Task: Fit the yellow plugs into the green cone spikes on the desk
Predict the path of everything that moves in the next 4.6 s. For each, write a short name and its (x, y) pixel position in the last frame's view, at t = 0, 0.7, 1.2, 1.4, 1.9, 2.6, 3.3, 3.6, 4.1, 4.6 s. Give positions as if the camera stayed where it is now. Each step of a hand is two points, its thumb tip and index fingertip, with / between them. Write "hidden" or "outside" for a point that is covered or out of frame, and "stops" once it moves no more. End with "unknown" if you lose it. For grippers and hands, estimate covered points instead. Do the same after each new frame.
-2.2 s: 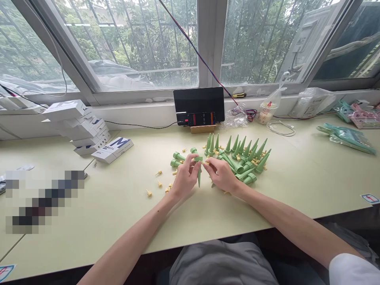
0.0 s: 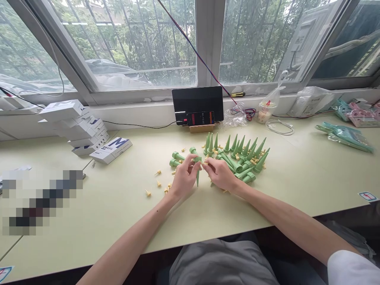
right hand: (202, 164)/(205, 171) (203, 166)/(208, 173) (203, 166)/(207, 173) (203, 166)/(206, 173) (203, 166)/(211, 173) (203, 166)/(209, 173) (203, 167)/(211, 174) stops

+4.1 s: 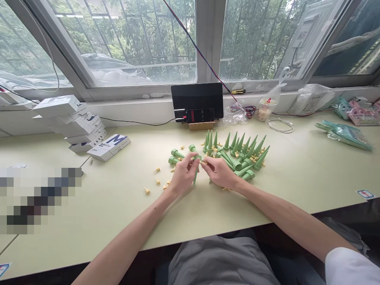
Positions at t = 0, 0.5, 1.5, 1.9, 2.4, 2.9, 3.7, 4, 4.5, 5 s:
right hand: (202, 164)/(210, 170) (202, 165)/(211, 171) (202, 165)/(212, 170) (202, 165)/(210, 172) (203, 165)/(211, 172) (202, 165)/(211, 172) (201, 165)/(201, 166) stops

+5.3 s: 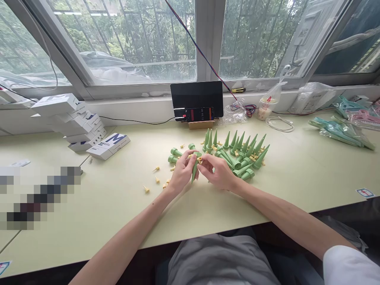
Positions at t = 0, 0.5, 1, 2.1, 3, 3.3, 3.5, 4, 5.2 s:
right hand: (199, 166)/(199, 165) (199, 166)/(199, 165) (199, 166)/(200, 166) (200, 166)/(204, 170) (201, 166)/(205, 171) (201, 166)/(206, 171) (201, 166)/(206, 171) (200, 165)/(211, 174) (199, 167)/(210, 176)

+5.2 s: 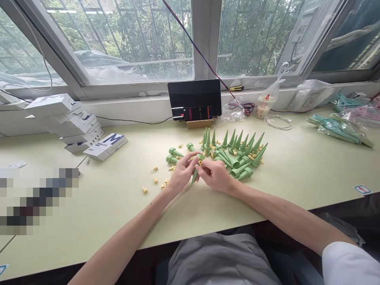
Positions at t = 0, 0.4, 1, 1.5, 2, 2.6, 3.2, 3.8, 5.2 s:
left hand: (201, 157)/(204, 155) (201, 158)/(205, 154) (200, 158)/(204, 153) (201, 158)/(204, 155) (201, 157)/(203, 156) (203, 159)/(206, 157) (205, 162)/(208, 158) (197, 154)/(200, 155) (198, 156)/(196, 155)
right hand: (197, 167)/(208, 176) (198, 168)/(208, 176) (199, 167)/(208, 177) (199, 165)/(210, 177) (202, 164)/(204, 176) (203, 165)/(198, 168) (206, 167)/(201, 169) (209, 158)/(203, 159) (202, 157)/(207, 167)

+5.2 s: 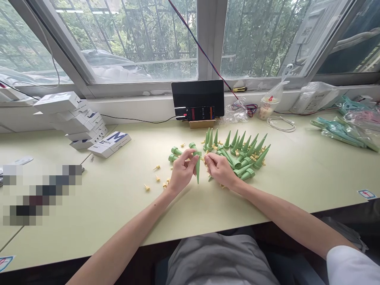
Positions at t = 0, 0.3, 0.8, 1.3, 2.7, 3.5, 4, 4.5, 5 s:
green cone spike: (198, 165) (198, 165) (199, 165) (200, 165) (201, 166) (198, 167) (197, 164) (199, 173) (198, 173)
small yellow plug: (205, 159) (205, 159) (203, 157) (204, 156) (205, 157) (204, 158) (208, 153) stops
left hand: (200, 156)/(199, 155) (200, 155)/(199, 156) (201, 155)/(198, 154) (202, 156)/(200, 155) (204, 158)/(200, 157) (204, 157)/(203, 166) (200, 154)/(197, 154) (200, 166)/(199, 167) (191, 156)/(193, 157)
right hand: (204, 157)/(209, 167) (204, 157)/(207, 167) (203, 156)/(208, 166) (204, 155)/(212, 166) (205, 156)/(212, 167) (205, 157)/(208, 170) (210, 152)/(212, 166) stops

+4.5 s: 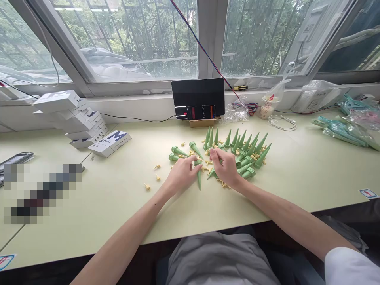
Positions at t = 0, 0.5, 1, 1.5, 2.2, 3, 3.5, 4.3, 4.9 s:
small yellow plug: hidden hidden hidden hidden hidden (192, 163) (192, 154) (200, 158) (203, 156)
left hand: (201, 165)/(199, 166) (191, 156)/(193, 157) (190, 159)/(195, 154) (193, 157)/(195, 154) (191, 156)/(194, 153) (191, 165)/(189, 170) (193, 154)/(192, 158) (200, 160)/(203, 160) (199, 159)/(202, 159)
right hand: (211, 150)/(214, 164) (211, 150)/(213, 162) (211, 151)/(210, 155) (207, 160)/(201, 148) (209, 157)/(204, 146) (209, 157)/(204, 149) (206, 156)/(202, 153) (202, 158)/(198, 161) (205, 156)/(204, 160)

